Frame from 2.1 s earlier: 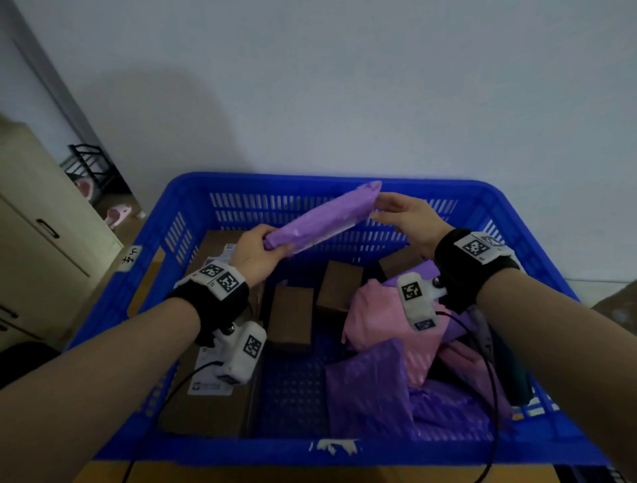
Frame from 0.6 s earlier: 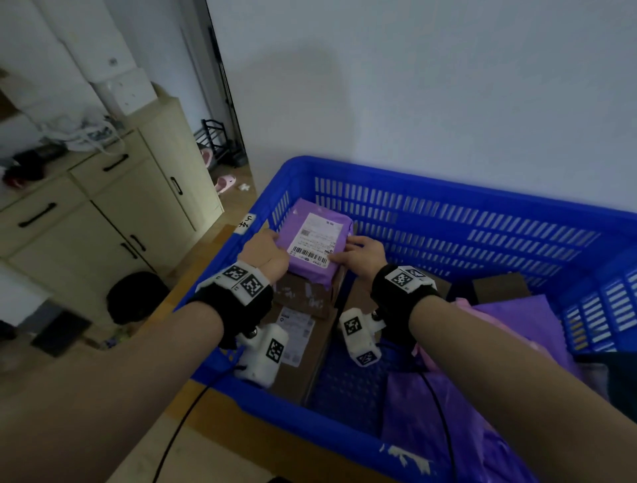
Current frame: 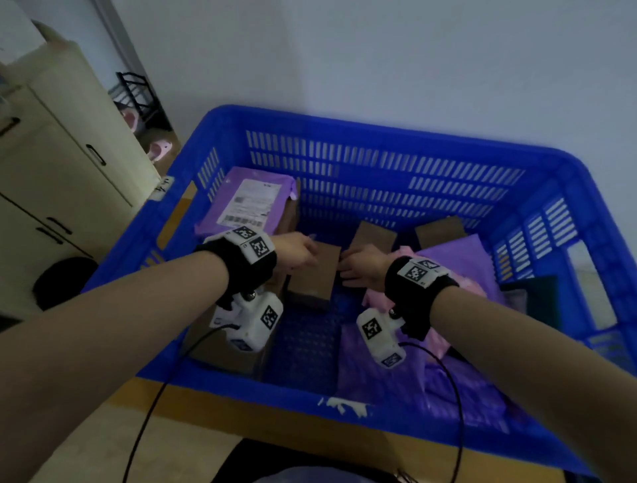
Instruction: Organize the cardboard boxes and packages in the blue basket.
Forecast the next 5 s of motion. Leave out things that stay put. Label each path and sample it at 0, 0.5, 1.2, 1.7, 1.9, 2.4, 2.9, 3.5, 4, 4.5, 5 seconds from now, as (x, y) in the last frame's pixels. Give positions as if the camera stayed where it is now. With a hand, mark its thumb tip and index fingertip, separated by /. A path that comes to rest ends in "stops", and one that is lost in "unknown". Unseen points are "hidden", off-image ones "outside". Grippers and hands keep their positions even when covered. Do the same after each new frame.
small cardboard box: (315, 273) (322, 259) (340, 258) (359, 203) (344, 180) (323, 177) (336, 215) (331, 230) (325, 232) (316, 231) (316, 231)
small cardboard box: (372, 240) (372, 240) (372, 240) (372, 240) (372, 240) (372, 240) (372, 240) (372, 240) (372, 240) (372, 240) (379, 218)
left hand: (318, 260)/(317, 253) (307, 280)/(301, 272) (311, 258)/(320, 249) (346, 230)/(329, 190) (338, 197)/(307, 167) (306, 190)/(308, 180) (314, 234)/(311, 219) (317, 263)/(308, 236) (315, 272)/(302, 243) (317, 261)/(323, 260) (351, 260)/(350, 258)
right hand: (338, 268)/(336, 261) (327, 296)/(335, 286) (341, 270)/(345, 270) (354, 217)/(355, 228) (354, 195)/(351, 208) (361, 207)/(373, 177) (339, 239)/(342, 223) (329, 257)/(329, 253) (326, 259)/(331, 256) (347, 243)/(347, 229) (380, 248)/(376, 253)

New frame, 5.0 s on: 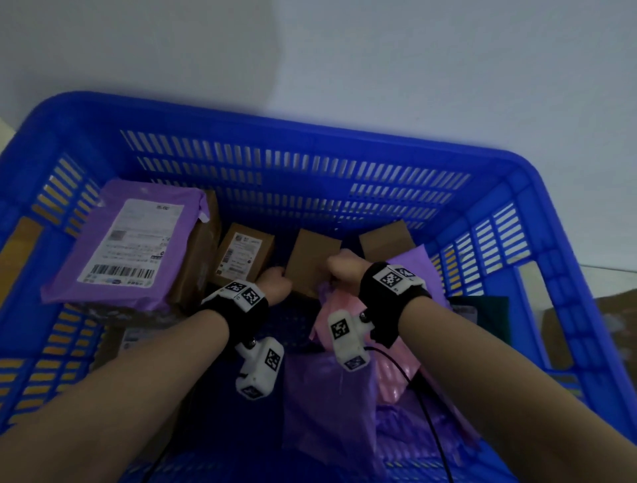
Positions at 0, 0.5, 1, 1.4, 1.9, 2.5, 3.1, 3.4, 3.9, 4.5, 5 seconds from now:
small cardboard box: (312, 261) (312, 250) (308, 219) (329, 187) (318, 164) (297, 247) (286, 272) (289, 263) (291, 271) stops
pink mailer: (363, 334) (363, 334) (363, 334) (363, 334) (363, 334) (363, 334) (363, 334) (363, 334) (363, 334) (393, 345) (397, 335)
left hand: (290, 283)/(290, 276) (290, 266)/(285, 256) (278, 254)/(282, 231) (285, 204)/(292, 200) (274, 187)/(278, 186) (273, 277)/(279, 247) (264, 288)/(262, 291) (267, 304)/(267, 298) (280, 292)/(278, 291) (339, 318)/(332, 295) (328, 288)/(332, 289)
right hand: (323, 268)/(318, 275) (325, 257)/(325, 256) (310, 238)/(328, 227) (333, 218)/(354, 196) (361, 208)/(371, 165) (298, 273)/(300, 260) (288, 289)/(295, 283) (294, 281)/(303, 271) (301, 264)/(305, 257) (401, 307)/(409, 284) (401, 295)/(404, 285)

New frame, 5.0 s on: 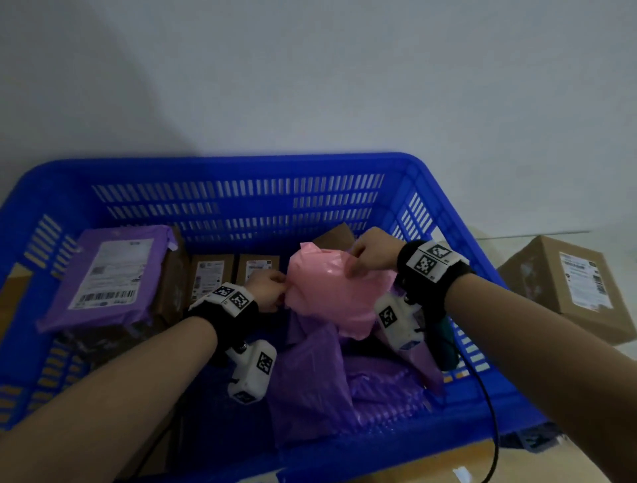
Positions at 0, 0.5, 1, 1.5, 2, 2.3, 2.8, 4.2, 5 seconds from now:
pink mailer: (336, 289) (255, 195) (232, 201) (246, 268) (241, 275) (235, 266) (238, 264) (218, 301) (218, 301)
flat purple mailer with white label: (304, 325) (304, 325) (304, 325) (304, 325) (304, 325) (304, 325) (304, 325) (331, 228) (281, 203)
left hand: (289, 285)/(293, 286) (229, 173)/(237, 204) (219, 211)/(211, 198) (215, 257)/(209, 246) (202, 297)/(200, 283) (210, 279)/(201, 261) (249, 263)/(253, 249) (287, 224)/(295, 235) (231, 216)/(218, 194)
right hand: (347, 273)/(349, 267) (312, 210)/(309, 205) (274, 237)/(286, 190) (299, 264)/(302, 249) (283, 283)/(285, 262) (272, 280)/(274, 260) (292, 264)/(299, 244) (382, 216)/(383, 210) (344, 179)/(341, 181)

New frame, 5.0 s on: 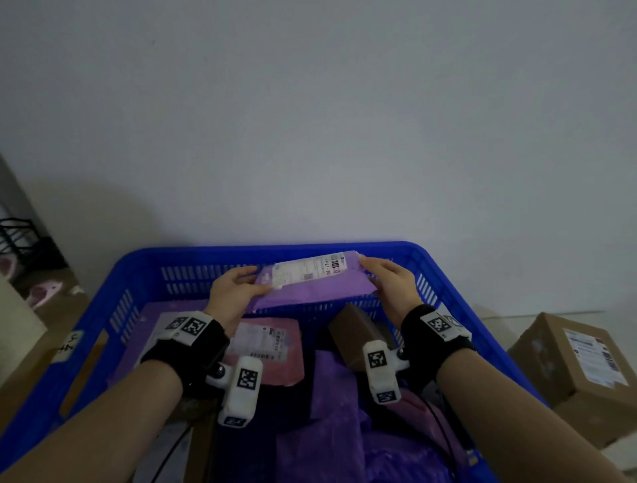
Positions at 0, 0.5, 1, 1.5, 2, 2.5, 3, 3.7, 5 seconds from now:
flat purple mailer with white label: (313, 280) (294, 322) (269, 340) stops
squarish cardboard box: (355, 334) (355, 334) (355, 334) (355, 334) (368, 304) (376, 303) (394, 274) (341, 299) (282, 382)
left hand: (271, 290)/(261, 273) (257, 323)/(259, 314) (260, 353)/(254, 338) (250, 354)/(245, 338) (289, 341)/(286, 322) (355, 358)/(348, 350) (339, 310)/(340, 313) (288, 256)/(283, 253) (252, 364)/(247, 363)
right hand: (360, 262)/(358, 263) (332, 318)/(334, 306) (298, 344)/(296, 332) (295, 357)/(297, 337) (363, 318)/(362, 317) (360, 335)/(369, 345) (368, 314)/(378, 321) (351, 269)/(339, 284) (303, 357)/(302, 355)

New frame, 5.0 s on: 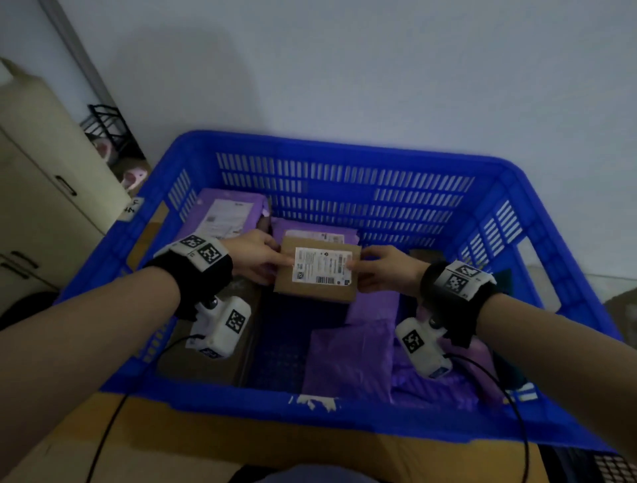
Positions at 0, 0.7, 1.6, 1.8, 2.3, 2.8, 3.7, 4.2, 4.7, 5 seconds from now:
squarish cardboard box: (317, 269) (297, 314) (296, 304) (296, 305) (293, 302) stops
flat cardboard box with large label: (426, 256) (426, 256) (426, 256) (426, 256) (426, 256) (426, 256) (428, 260) (432, 261) (442, 248) (435, 232)
left hand: (295, 261)/(290, 260) (269, 315)/(278, 309) (273, 325)/(269, 323) (269, 321)/(270, 319) (284, 318)/(306, 298) (284, 322)/(316, 300) (416, 260)/(420, 273) (422, 270)/(429, 279) (415, 266)/(420, 263) (419, 245)/(414, 223)
right hand: (347, 265)/(346, 264) (321, 312)/(321, 311) (322, 313)/(319, 303) (324, 314)/(320, 302) (317, 321)/(323, 322) (355, 345)/(337, 348) (418, 280)/(444, 266) (416, 285)/(449, 277) (411, 274)/(468, 260) (410, 251)/(438, 250)

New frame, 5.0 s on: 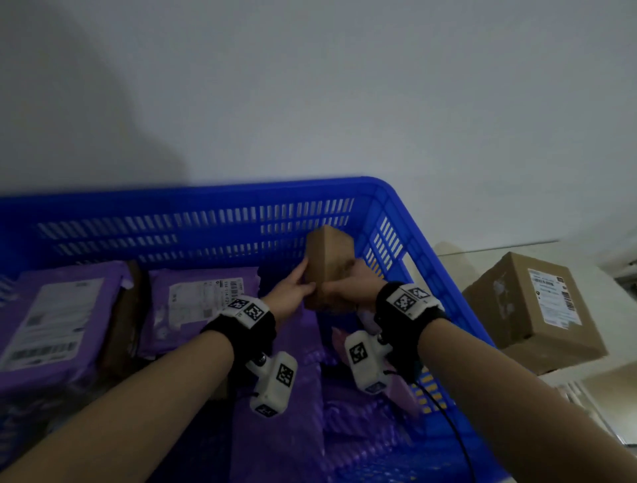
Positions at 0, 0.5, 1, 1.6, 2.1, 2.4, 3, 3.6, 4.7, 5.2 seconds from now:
flat cardboard box with large label: (328, 264) (259, 233) (198, 241) (196, 299) (203, 408) (203, 438) (193, 443) (195, 449) (185, 465) (185, 465)
glossy darker purple mailer: (279, 426) (279, 426) (279, 426) (279, 426) (279, 426) (279, 426) (279, 426) (279, 426) (256, 377) (214, 323)
left hand: (316, 281)/(308, 255) (232, 204)/(220, 190) (162, 215)/(160, 199) (160, 278)/(153, 289) (165, 403)/(153, 411) (155, 444)/(152, 448) (156, 443)/(173, 397) (202, 441)/(242, 419) (254, 329)/(244, 342) (194, 304)/(185, 302)
right hand: (309, 287)/(338, 274) (292, 234)/(272, 244) (268, 210)/(243, 230) (246, 282)/(244, 278) (254, 376)/(249, 383) (253, 409)/(251, 411) (240, 422)/(242, 422) (262, 379)/(256, 363) (271, 330)/(277, 339) (213, 257)/(224, 282)

